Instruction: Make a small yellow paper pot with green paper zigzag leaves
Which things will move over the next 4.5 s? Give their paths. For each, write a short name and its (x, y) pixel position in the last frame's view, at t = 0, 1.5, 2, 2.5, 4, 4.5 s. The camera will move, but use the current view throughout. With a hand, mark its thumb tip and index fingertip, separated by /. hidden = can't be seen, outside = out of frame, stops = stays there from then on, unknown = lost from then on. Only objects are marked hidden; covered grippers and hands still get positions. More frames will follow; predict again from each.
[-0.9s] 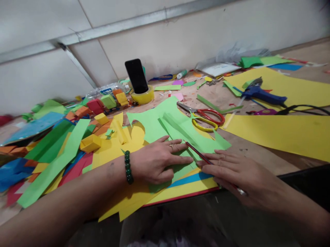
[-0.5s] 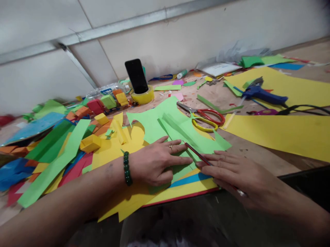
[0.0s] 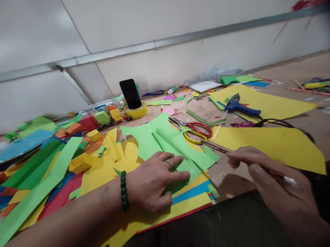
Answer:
folded green paper strip: (178, 152) (173, 152) (171, 151) (160, 148) (100, 130) (117, 134)
red pencil: (247, 161) (242, 181) (262, 173) (285, 163) (195, 115) (195, 115)
green paper sheet with cut edges: (165, 145) (165, 145) (165, 145) (165, 145) hidden (205, 97)
left hand: (169, 195)/(191, 178) (177, 199)/(200, 175) (179, 197)/(200, 173) (160, 152)/(165, 153) (92, 147)/(109, 139) (121, 144)/(129, 137)
right hand: (246, 166)/(232, 160) (240, 181)/(230, 186) unknown

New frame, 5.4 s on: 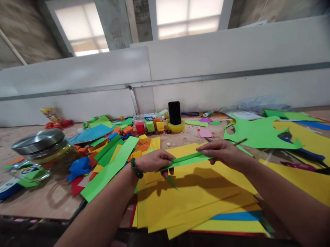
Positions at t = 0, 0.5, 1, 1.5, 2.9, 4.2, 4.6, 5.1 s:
folded green paper strip: (186, 161) (185, 167) (187, 163) (186, 158) (186, 150) (202, 152) (189, 181) (189, 159)
left hand: (176, 165)/(173, 171) (187, 171)/(178, 177) (189, 166)/(183, 172) (184, 158)/(179, 168) (167, 150)/(172, 146) (200, 170)/(204, 182) (203, 173)/(204, 181) (197, 167)/(198, 171)
right hand: (202, 152)/(197, 150) (203, 158)/(197, 153) (202, 153)/(199, 150) (197, 151)/(199, 156) (210, 152)/(203, 148) (206, 138)/(209, 145) (197, 150)/(199, 158) (207, 136)/(204, 138)

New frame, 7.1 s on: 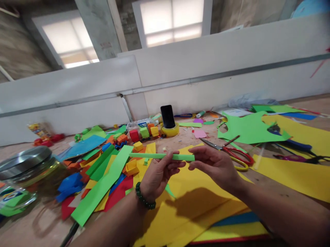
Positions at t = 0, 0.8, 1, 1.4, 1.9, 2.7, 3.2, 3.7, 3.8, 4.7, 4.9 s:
folded green paper strip: (162, 156) (162, 156) (163, 156) (163, 156) (160, 159) (163, 156) (163, 154) (196, 154) (192, 166) (165, 154) (166, 156)
left hand: (174, 151)/(178, 153) (177, 154)/(181, 158) (176, 153)/(181, 160) (176, 152)/(181, 160) (180, 157)/(181, 157) (174, 152)/(176, 153) (169, 148)/(175, 150) (178, 162)/(183, 159) (184, 168)/(193, 173) (175, 152)/(179, 155) (178, 155)/(183, 161)
right hand: (191, 164)/(190, 155) (195, 159)/(194, 163) (196, 159)/(195, 165) (196, 159)/(195, 167) (192, 162)/(188, 155) (191, 163)/(190, 158) (195, 153)/(195, 155) (211, 131)/(215, 132) (203, 137)/(207, 137) (179, 170)/(187, 181) (182, 169)/(189, 178)

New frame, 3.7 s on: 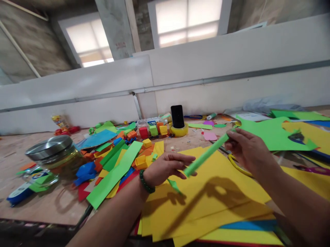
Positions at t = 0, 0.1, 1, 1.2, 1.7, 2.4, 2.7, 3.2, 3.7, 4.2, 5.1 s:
folded green paper strip: (207, 155) (202, 167) (175, 152) (176, 154) (178, 146) (180, 147) (180, 145) (178, 143) (177, 141) (177, 139) (175, 139)
left hand: (188, 161)/(194, 159) (195, 167)/(203, 173) (186, 151)/(189, 154) (189, 154)/(192, 160) (191, 158)/(188, 167) (197, 164)/(190, 173) (197, 164)/(189, 172) (199, 165)/(190, 171) (195, 166)/(192, 171) (196, 166)/(194, 170) (194, 163)/(189, 163)
right hand: (224, 133)/(228, 135) (216, 138)/(219, 139) (189, 169)/(197, 180) (192, 168)/(199, 177) (192, 171)/(199, 179) (200, 174)/(193, 176) (200, 175)/(193, 176) (197, 171)/(195, 176) (191, 167)/(195, 172) (192, 168)/(198, 166) (193, 168)/(198, 175)

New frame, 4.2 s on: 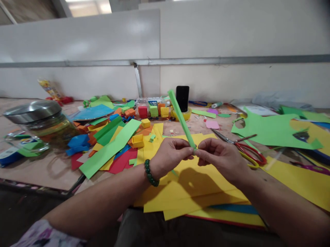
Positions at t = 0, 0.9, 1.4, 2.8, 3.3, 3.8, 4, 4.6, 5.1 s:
folded green paper strip: (182, 121) (180, 120) (187, 121) (224, 110) (235, 192) (214, 199) (247, 189) (214, 120) (226, 126)
left hand: (198, 150)/(195, 154) (196, 147)/(191, 147) (203, 149)/(193, 154) (199, 152)/(194, 154) (201, 147)/(198, 157) (199, 148)/(195, 155) (194, 148)/(193, 155) (191, 150)/(192, 158) (190, 153)/(193, 159)
right hand: (194, 152)/(199, 151) (195, 152)/(198, 159) (197, 154)/(206, 166) (197, 148)/(200, 153) (205, 151)/(200, 153) (201, 157)/(193, 155) (200, 154)/(194, 153) (192, 154)/(194, 153) (193, 155)/(194, 158)

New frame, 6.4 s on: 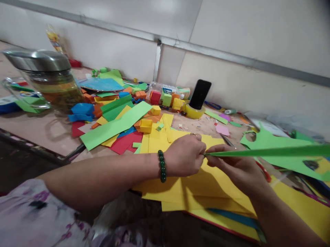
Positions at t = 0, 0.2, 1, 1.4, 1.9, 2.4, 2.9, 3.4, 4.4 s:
folded green paper strip: (268, 152) (261, 130) (277, 157) (275, 179) (242, 204) (222, 191) (225, 197) (221, 198) (191, 176)
left hand: (202, 155)/(199, 160) (207, 155)/(203, 159) (207, 153)/(208, 159) (208, 156)/(206, 163) (215, 156)/(215, 165) (217, 158)/(226, 159) (215, 162)/(225, 164) (215, 166)/(218, 165) (213, 143)/(202, 148)
right hand: (209, 158)/(207, 153) (211, 156)/(209, 156) (218, 155)/(220, 153) (221, 161)/(221, 158) (233, 175)/(219, 164) (228, 163)/(227, 164) (224, 160)/(225, 165) (222, 158)/(219, 160) (211, 159)/(207, 151)

